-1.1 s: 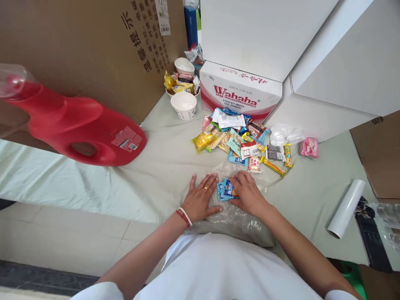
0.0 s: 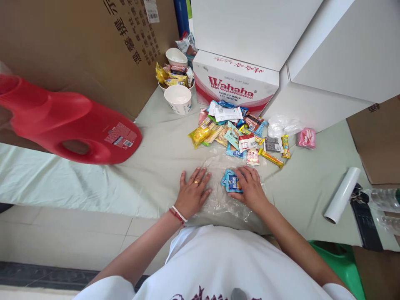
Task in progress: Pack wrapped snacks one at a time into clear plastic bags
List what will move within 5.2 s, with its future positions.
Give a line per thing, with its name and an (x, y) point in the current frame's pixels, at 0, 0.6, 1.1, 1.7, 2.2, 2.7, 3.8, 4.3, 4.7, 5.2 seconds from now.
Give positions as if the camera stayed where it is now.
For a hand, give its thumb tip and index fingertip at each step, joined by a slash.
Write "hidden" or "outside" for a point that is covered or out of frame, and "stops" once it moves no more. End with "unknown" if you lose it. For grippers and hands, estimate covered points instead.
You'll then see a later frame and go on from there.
blue snack packets: (232, 182) (238, 185) (230, 185) (228, 184) (237, 185) (246, 185) (231, 183) stops
clear plastic bag: (225, 193) (225, 193) (225, 193) (225, 193) (225, 193) (225, 193) (225, 193) (221, 177) (224, 177) (221, 175)
left hand: (209, 191)/(213, 176) (186, 203)/(204, 191) (188, 205)/(206, 191) (198, 194)/(194, 200) (198, 197)/(199, 198) (194, 200)/(207, 196) (202, 207)/(204, 194) (195, 193)/(196, 192) (209, 189)/(213, 186) (202, 178)/(197, 179)
right hand: (232, 194)/(235, 174) (260, 208)/(255, 205) (234, 195)/(230, 175) (232, 193)/(228, 175) (241, 193)/(234, 175) (248, 194)/(242, 175) (236, 206)/(237, 190) (245, 181)/(240, 182) (240, 177)/(237, 179) (238, 176)/(235, 177)

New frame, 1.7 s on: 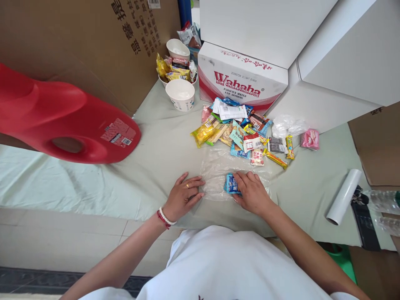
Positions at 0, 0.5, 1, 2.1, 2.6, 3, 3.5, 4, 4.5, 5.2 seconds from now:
blue snack packets: (233, 183) (242, 184) (251, 185) (237, 183) (237, 183) (237, 183) (237, 183) (239, 184) (242, 185) (233, 184)
clear plastic bag: (225, 177) (225, 177) (225, 177) (225, 177) (227, 178) (229, 177) (226, 175) (232, 174) (243, 181) (229, 177)
left hand: (202, 194)/(198, 200) (201, 197)/(202, 197) (197, 200)/(211, 196) (206, 207)/(207, 194) (199, 192)/(200, 192) (214, 189)/(218, 186) (206, 177)/(201, 178) (233, 189)/(239, 183) (233, 183)/(241, 178) (226, 176)/(218, 161)
right hand: (236, 193)/(233, 175) (245, 192)/(239, 174) (253, 194)/(247, 174) (241, 206)/(242, 190) (250, 181)/(245, 181) (244, 176)/(241, 178) (243, 175)/(240, 177) (243, 176)/(240, 177) (241, 160)/(241, 157) (236, 187)/(229, 179)

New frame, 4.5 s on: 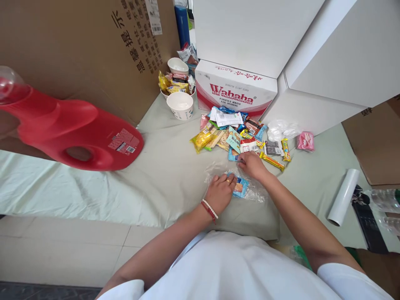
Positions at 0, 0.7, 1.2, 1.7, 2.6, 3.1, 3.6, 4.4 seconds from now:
blue snack packets: (240, 187) (231, 187) (231, 181) (235, 181) (240, 185) (312, 168) (308, 156) (308, 157)
clear plastic bag: (240, 182) (227, 179) (229, 180) (236, 182) (240, 185) (312, 168) (308, 156) (308, 157)
left hand: (231, 186)/(239, 180) (225, 179)/(216, 165) (226, 172)/(218, 161) (236, 189)/(241, 190) (241, 199)/(245, 179) (207, 193)/(203, 179) (177, 195)/(171, 187) (174, 198)/(175, 197)
right hand: (239, 163)/(238, 160) (234, 189)/(227, 183) (235, 195)/(223, 185) (237, 201)/(228, 196) (244, 182)/(238, 184) (311, 167)/(312, 167) (317, 156)/(326, 153) unknown

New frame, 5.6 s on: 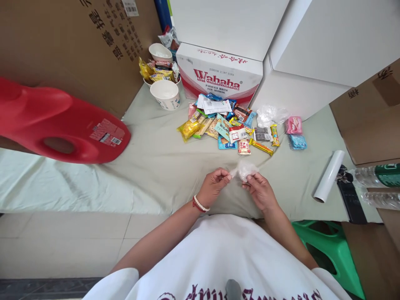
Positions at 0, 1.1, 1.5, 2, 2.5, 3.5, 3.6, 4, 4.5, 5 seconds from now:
clear plastic bag: (244, 171) (234, 178) (232, 179) (237, 176) (232, 176) (218, 172) (219, 172) (230, 187) (234, 186) (240, 182)
left hand: (233, 176)/(230, 181) (226, 194)/(222, 196) (228, 186)/(226, 187) (228, 186)/(225, 188) (211, 177)/(209, 180) (228, 175)/(222, 189) (231, 177)/(222, 187) (228, 186)/(221, 193) (213, 176)/(210, 179) (233, 181)/(230, 182)
right hand: (247, 177)/(246, 178) (232, 182)/(231, 185) (233, 181)/(233, 185) (230, 185)/(229, 188) (256, 183)/(255, 184) (253, 199)/(253, 202) (251, 202)/(251, 205) (246, 189)/(244, 184) (244, 171)/(245, 176) (245, 170)/(246, 175)

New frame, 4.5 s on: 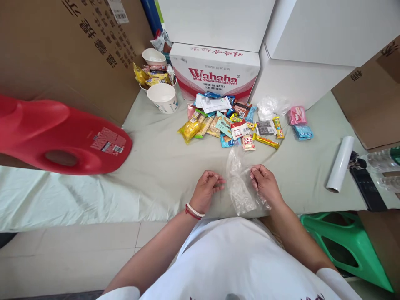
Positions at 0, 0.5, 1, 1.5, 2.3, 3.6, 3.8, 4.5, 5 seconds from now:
clear plastic bag: (242, 183) (247, 179) (250, 176) (248, 174) (238, 163) (235, 171) (234, 171) (233, 165) (234, 175)
left hand: (220, 175)/(217, 178) (241, 178)/(238, 179) (220, 167)/(219, 172) (238, 171)/(238, 173) (208, 161)/(204, 167) (212, 164)/(212, 165) (222, 176)/(220, 162) (211, 174)/(212, 165) (218, 183)/(213, 161)
right hand: (252, 166)/(253, 171) (253, 165)/(255, 171) (269, 163)/(270, 169) (262, 164)/(263, 169) (267, 165)/(268, 171) (253, 181)/(251, 167) (244, 167)/(242, 168) (264, 152)/(261, 149) (275, 196)/(266, 188)

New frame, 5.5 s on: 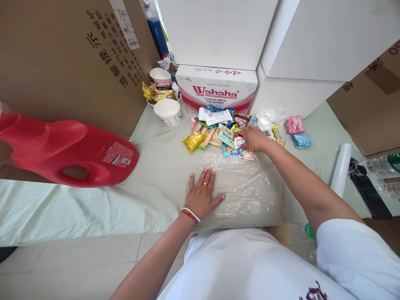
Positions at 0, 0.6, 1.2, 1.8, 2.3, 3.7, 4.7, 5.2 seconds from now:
clear plastic bag: (242, 188) (242, 188) (242, 188) (229, 175) (230, 176) (223, 182) (240, 170) (297, 147)
red and white snack packet: (241, 140) (230, 178) (231, 178) (231, 178) (232, 178) (228, 179) (236, 172) (296, 148)
left hand: (223, 195)/(216, 172) (225, 197)/(216, 172) (208, 204)/(216, 185) (202, 181)/(201, 184) (217, 186)/(230, 179) (211, 181)/(211, 179) (239, 179)/(239, 172) (212, 190)/(210, 182)
right hand: (243, 145)/(239, 135) (233, 185)/(225, 167) (249, 206)/(243, 187) (249, 165)/(249, 168) (227, 159)/(225, 152) (232, 196)/(222, 186) (237, 175)/(232, 171) (298, 148)/(302, 150)

